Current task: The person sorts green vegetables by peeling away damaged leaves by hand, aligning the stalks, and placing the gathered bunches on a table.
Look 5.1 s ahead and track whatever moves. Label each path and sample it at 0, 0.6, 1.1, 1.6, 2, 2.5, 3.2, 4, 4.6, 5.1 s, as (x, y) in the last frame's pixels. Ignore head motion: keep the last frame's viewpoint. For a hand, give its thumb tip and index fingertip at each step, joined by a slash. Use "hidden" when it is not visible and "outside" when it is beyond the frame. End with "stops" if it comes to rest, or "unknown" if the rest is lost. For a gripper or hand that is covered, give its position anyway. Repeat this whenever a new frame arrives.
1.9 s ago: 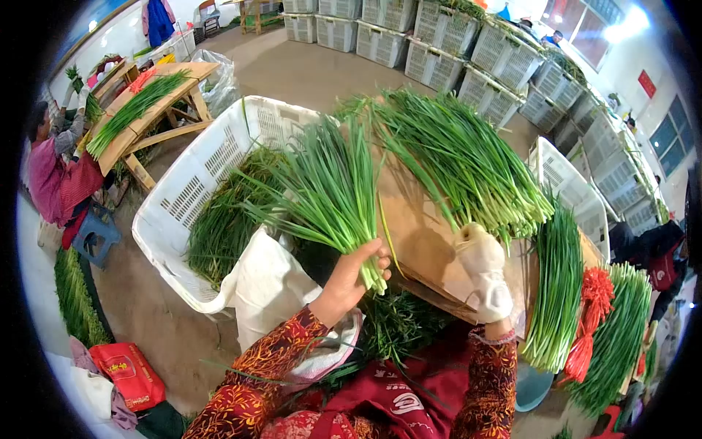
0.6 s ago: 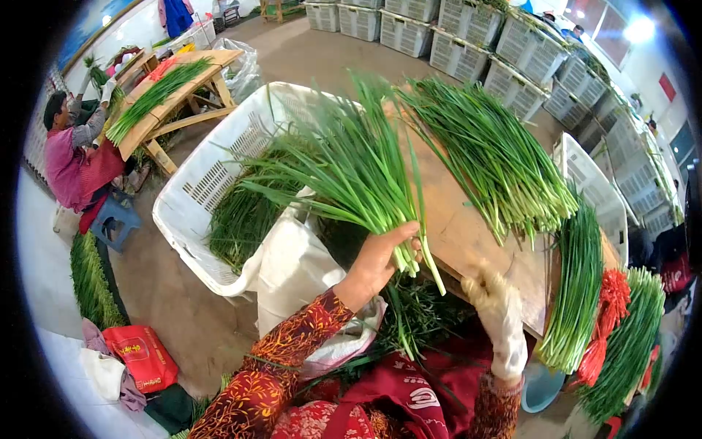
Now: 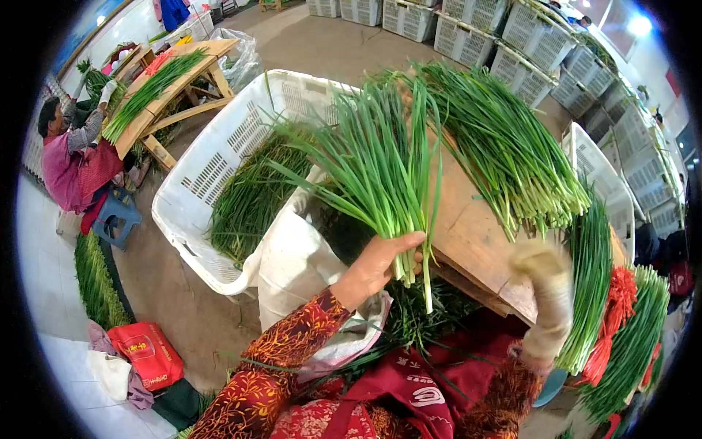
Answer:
thick bunch of green chives: (382, 181) (387, 190) (392, 195) (404, 209) (403, 207) (409, 206) (449, 218) (598, 304) (594, 297) hidden
left hand: (421, 238)/(423, 237) (423, 251)/(423, 246) (432, 251)/(435, 247) (433, 266)/(445, 260) (434, 272)/(445, 263) (436, 265)/(458, 260) (483, 284)/(488, 277) (591, 354)/(591, 359) (572, 375)/(572, 378) (595, 317)/(606, 310)
right hand: (544, 263)/(531, 261) (476, 226)/(469, 229) (435, 318)/(437, 311) (454, 310)/(456, 310) (447, 277)/(445, 275) (450, 291)/(439, 297) (504, 309)/(526, 282) (606, 333)/(600, 328) (586, 328)/(609, 316) (593, 331)/(608, 316)

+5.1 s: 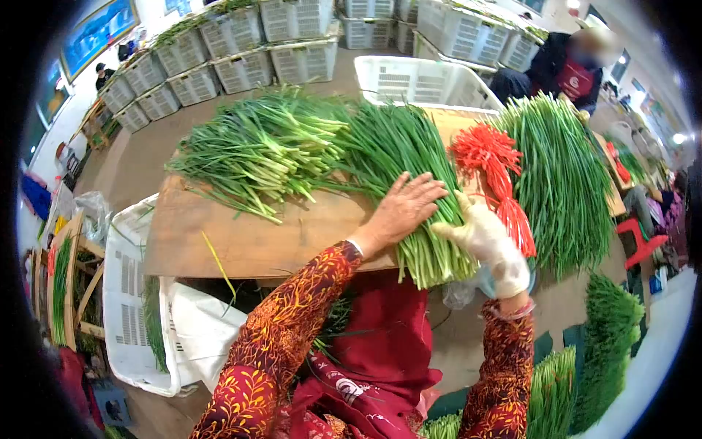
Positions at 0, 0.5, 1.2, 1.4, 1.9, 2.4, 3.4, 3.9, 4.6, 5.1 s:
left hand: (432, 209)/(444, 191) (426, 208)/(430, 181) (403, 194)/(388, 179) (391, 200)/(377, 182) (399, 227)/(400, 191) (414, 222)/(433, 199) (226, 422)/(213, 408) (203, 351)/(204, 342) (179, 255)/(185, 245) (204, 262)/(210, 255)
right hand: (438, 226)/(457, 193) (464, 214)/(458, 202) (448, 212)/(444, 204) (457, 218)/(457, 207) (434, 246)/(445, 246) (453, 264)/(468, 268) (270, 343)/(268, 332) (268, 227)/(274, 220) (246, 244)/(254, 237) (233, 259)/(238, 262)

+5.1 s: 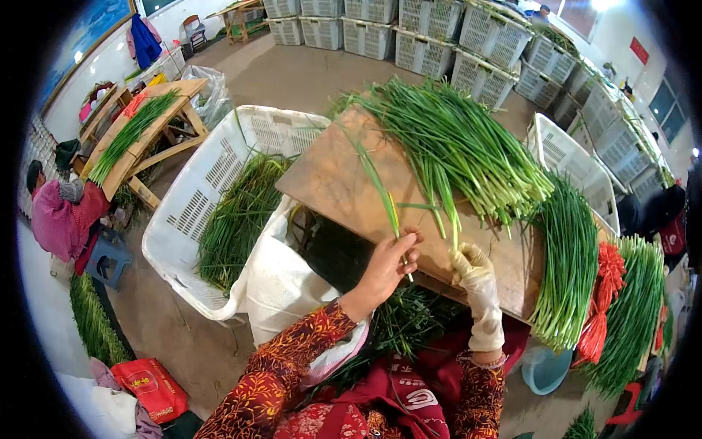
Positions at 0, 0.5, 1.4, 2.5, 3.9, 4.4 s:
small bunch of green chives: (384, 200) (393, 219) (379, 221) (359, 213) (349, 209) (327, 213)
left hand: (410, 236)/(417, 232) (398, 237)/(403, 241) (400, 247)/(408, 249) (403, 234)/(415, 232) (386, 222)/(392, 223) (365, 202)/(378, 195)
right hand: (453, 254)/(450, 258) (426, 283)/(435, 276) (417, 240)/(413, 238) (437, 239)/(448, 241) (446, 228)/(452, 229) (450, 224)/(451, 220)

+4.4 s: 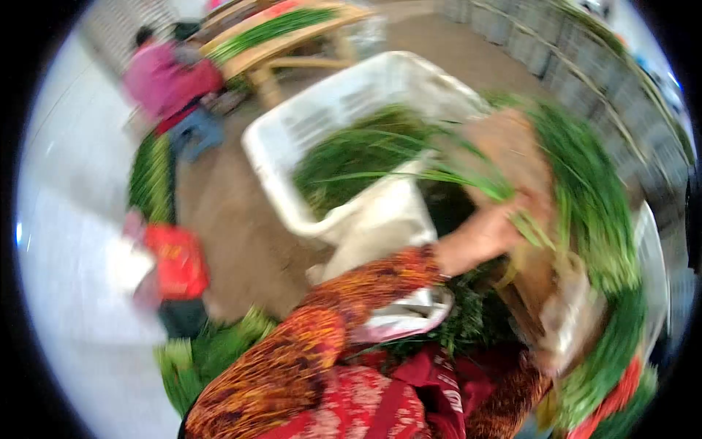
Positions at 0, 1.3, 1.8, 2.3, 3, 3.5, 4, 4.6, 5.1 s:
small bunch of green chives: (483, 184) (528, 209) (524, 206) (522, 218) (518, 219) (531, 212) (536, 202) (530, 191) (542, 195)
left hand: (521, 194)/(532, 194) (547, 249)/(546, 250) (535, 240)/(537, 240) (532, 256)/(529, 257) (529, 262)/(529, 260) (540, 239)/(540, 239) (557, 244)/(559, 239) (543, 233)/(546, 236) (558, 235)/(553, 241)
right hand: (561, 255)/(560, 252) (550, 270)/(544, 270) (488, 359)/(482, 369) (544, 248)/(545, 244) (530, 294)/(533, 287) (554, 280)/(541, 271) (545, 271)/(532, 282) (544, 303)/(559, 294) (553, 262)/(559, 251)

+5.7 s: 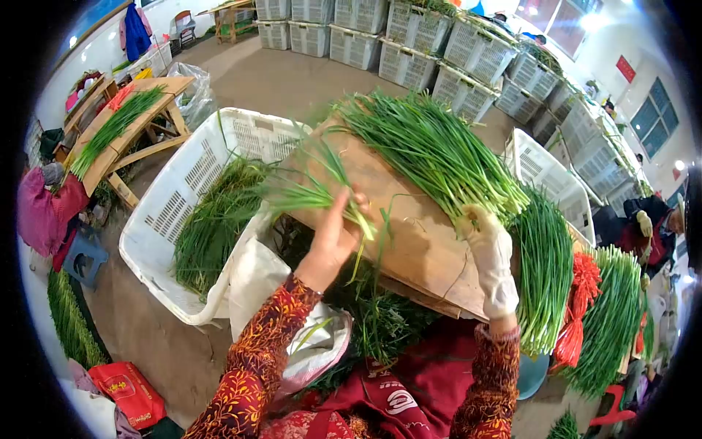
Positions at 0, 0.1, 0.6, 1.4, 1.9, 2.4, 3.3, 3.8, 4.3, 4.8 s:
small bunch of green chives: (318, 195) (332, 203) (347, 208) (345, 214) (345, 200) (358, 205) (349, 216) (341, 214) (347, 212) (326, 205)
left hand: (340, 188)/(355, 189) (361, 202)/(374, 204) (384, 216)/(395, 205) (382, 228)/(389, 222) (385, 222)/(390, 223) (399, 236)/(399, 232) (379, 242)/(384, 244) (378, 243)/(379, 235) (368, 231)/(375, 224) (350, 228)/(356, 227)
right hand: (459, 222)/(467, 211) (457, 214)/(465, 205) (402, 242)/(402, 225) (465, 213)/(456, 222) (460, 213)/(469, 207) (413, 261)/(409, 261) (398, 251)/(401, 250) (400, 258)/(401, 254) (395, 264)/(399, 245) (379, 353)/(378, 340)

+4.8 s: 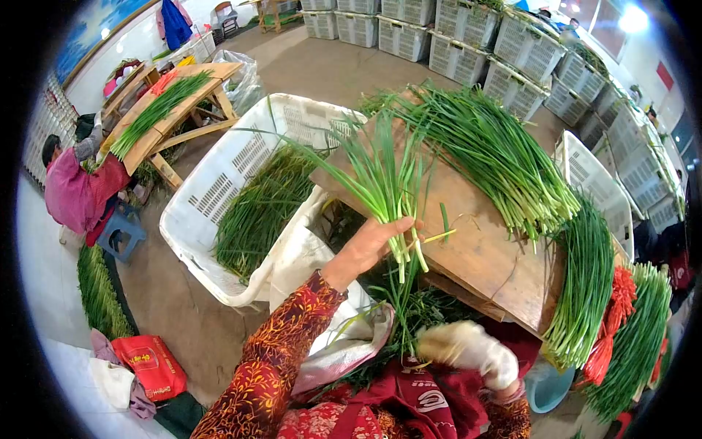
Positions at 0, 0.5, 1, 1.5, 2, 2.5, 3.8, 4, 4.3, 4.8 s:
small bunch of green chives: (386, 195) (396, 201) (384, 197) (406, 194) (387, 190) (359, 163) (391, 183) (375, 193) (367, 193) (406, 192)
left hand: (410, 220)/(414, 219) (416, 234)/(420, 233) (407, 227)/(414, 225) (435, 222)/(443, 218) (418, 210)/(425, 208) (388, 183)/(393, 179) (429, 218)/(429, 212) (408, 211)/(410, 209) (402, 224)/(402, 223) (436, 230)/(440, 233)
right hand: (423, 350)/(424, 337) (518, 201)/(523, 189) (494, 299)/(487, 292) (451, 253)/(453, 246) (486, 198)/(477, 206) (519, 264)/(526, 270) (541, 210)/(546, 206) (471, 232)/(479, 228) (436, 241)/(446, 239) (455, 251)/(450, 257)

